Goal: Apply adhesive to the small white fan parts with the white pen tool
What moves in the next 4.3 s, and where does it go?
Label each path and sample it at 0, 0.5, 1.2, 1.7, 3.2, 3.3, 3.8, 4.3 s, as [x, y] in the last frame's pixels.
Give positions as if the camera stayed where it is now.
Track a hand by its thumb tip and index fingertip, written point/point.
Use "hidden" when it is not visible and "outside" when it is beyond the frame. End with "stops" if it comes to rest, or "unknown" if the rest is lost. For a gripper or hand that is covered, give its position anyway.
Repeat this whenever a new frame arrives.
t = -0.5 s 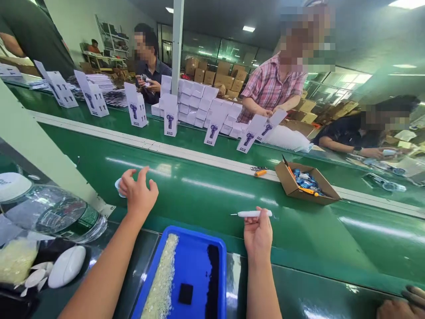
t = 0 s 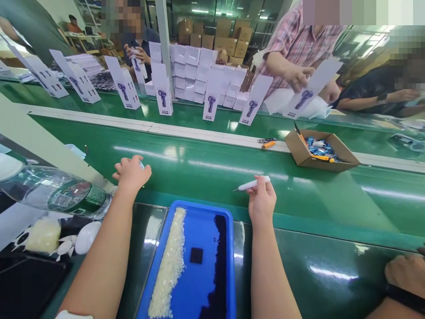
white pen tool: [252, 184] [249, 180] [244, 180] [243, 180] [220, 179] [217, 177] stops
pale blue-white round fan part: [137, 167] [144, 171] [153, 172] [158, 174] [178, 167] [179, 166] [178, 163] [181, 164]
left hand: [148, 166]/[142, 160] [147, 160]/[145, 158] [152, 160]/[150, 158] [158, 164]/[159, 162] [178, 151]/[176, 160] stops
right hand: [262, 176]/[255, 177] [255, 175]/[253, 178] [243, 181]/[248, 182] [242, 180]/[247, 182] [228, 180]/[224, 175] [224, 180]/[221, 175] [220, 177]/[219, 171] [220, 177]/[219, 172]

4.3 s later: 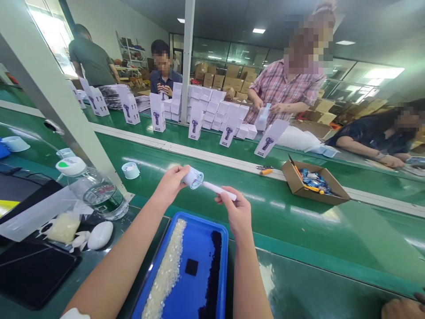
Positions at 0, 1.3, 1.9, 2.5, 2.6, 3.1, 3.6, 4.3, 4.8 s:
white pen tool: [218, 191] [235, 185] [220, 264] [207, 267] [209, 267] [205, 258] [235, 239] [221, 234] [214, 232]
pale blue-white round fan part: [193, 178] [189, 172] [97, 203] [108, 201] [111, 199] hidden hidden hidden [146, 205]
left hand: [192, 166]/[186, 175] [182, 162]/[182, 166] [163, 147]/[163, 154] [164, 151]/[167, 156] [165, 151]/[167, 154] [186, 160]/[185, 172] [203, 170]/[198, 184] [207, 188]/[186, 217] [209, 190]/[197, 183]
right hand: [222, 193]/[221, 189] [244, 188]/[243, 184] [229, 256]/[224, 258] [208, 262]/[207, 263] [210, 261]/[209, 263] [210, 259]/[207, 252] [237, 247]/[238, 237] unknown

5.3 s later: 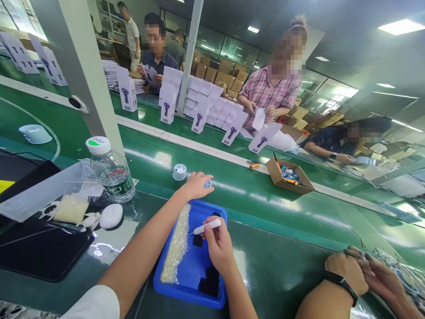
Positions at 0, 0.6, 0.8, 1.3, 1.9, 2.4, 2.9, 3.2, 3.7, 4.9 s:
white pen tool: [207, 227] [211, 226] [206, 227] [221, 224] [224, 222] [220, 221] [215, 228] [207, 230] [236, 214] hidden
pale blue-white round fan part: [207, 183] [359, 262] stops
pale blue-white round fan part: [179, 172] [186, 166] [194, 158] [187, 151] [191, 153] [208, 156] [214, 160] [216, 165] [242, 183] hidden
left hand: [210, 188]/[212, 177] [191, 171]/[186, 160] [198, 155]/[193, 155] [196, 146]/[197, 147] [196, 146]/[195, 148] [206, 152]/[204, 153] [209, 153]/[207, 156] [214, 162]/[213, 162] [227, 176]/[223, 178] [245, 182]/[227, 193]
right hand: [207, 225]/[205, 223] [211, 224]/[210, 221] [206, 228]/[205, 223] [219, 222]/[218, 225] [219, 219]/[221, 221] [225, 192]/[226, 195] [212, 226]/[212, 230] [204, 231]/[204, 233] [237, 216]/[236, 210] unknown

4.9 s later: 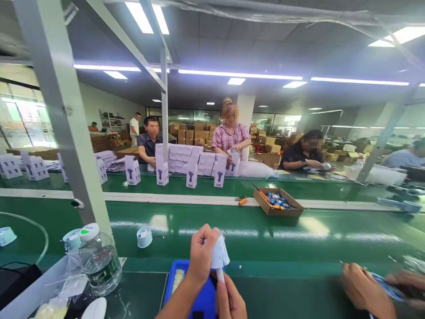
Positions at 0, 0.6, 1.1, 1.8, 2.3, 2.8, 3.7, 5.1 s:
white pen tool: hidden [214, 276] [205, 291] [220, 284] [221, 284] [203, 303] [233, 270] [216, 268]
pale blue-white round fan part: [219, 253] [198, 236] [385, 282] stops
pale blue-white round fan part: [144, 237] [144, 237] [144, 237] [164, 237] [157, 232] [151, 234] [207, 239] [246, 261]
left hand: [216, 230]/[208, 246] [203, 239]/[196, 226] [188, 229]/[189, 220] [170, 242]/[172, 230] [180, 219]/[174, 208] [184, 212]/[184, 217] [214, 226]/[208, 235] [222, 228]/[210, 235]

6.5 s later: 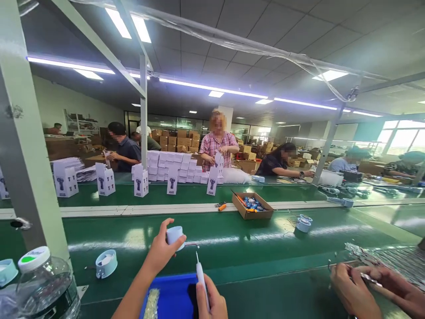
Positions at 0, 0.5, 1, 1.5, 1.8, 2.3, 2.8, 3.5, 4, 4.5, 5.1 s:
white pen tool: [201, 281] [200, 284] [202, 284] [202, 285] [195, 293] [179, 313] [180, 312] [200, 299] [202, 298] [201, 302] outside
pale blue-white round fan part: [175, 237] [170, 236] [175, 245] [172, 258] [171, 262] stops
pale blue-white round fan part: [106, 263] [106, 263] [106, 263] [106, 263] [117, 265] [129, 266] [127, 266] [131, 262] [117, 262] [81, 271] [81, 266]
left hand: [184, 236]/[174, 224] [182, 236]/[169, 232] [182, 252]/[175, 241] [173, 253]/[178, 245] [156, 244]/[157, 241] [150, 255]/[149, 256] [154, 253]/[153, 254] [155, 255]/[154, 246] [159, 246]/[153, 248] [162, 241]/[155, 244] [169, 238]/[163, 241]

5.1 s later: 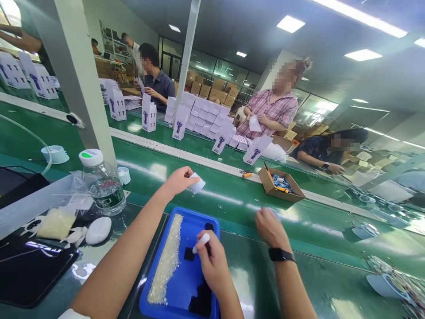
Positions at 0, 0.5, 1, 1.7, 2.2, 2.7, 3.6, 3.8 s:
white pen tool: [201, 244] [233, 226] [233, 224] [217, 223] hidden hidden [226, 220] [221, 218]
pale blue-white round fan part: [197, 183] [215, 191] [223, 195] [220, 196] [230, 205] [239, 201] [241, 205] [235, 200]
left hand: [199, 179]/[192, 178] [215, 182]/[213, 187] [221, 189]/[218, 191] [223, 189]/[212, 192] [230, 187]/[214, 199] [242, 198]/[230, 197] [239, 200]/[230, 202] [235, 195]/[225, 194]
right hand: [205, 235]/[201, 234] [236, 232]/[234, 227] [237, 228]/[233, 222] [219, 225]/[213, 222] unknown

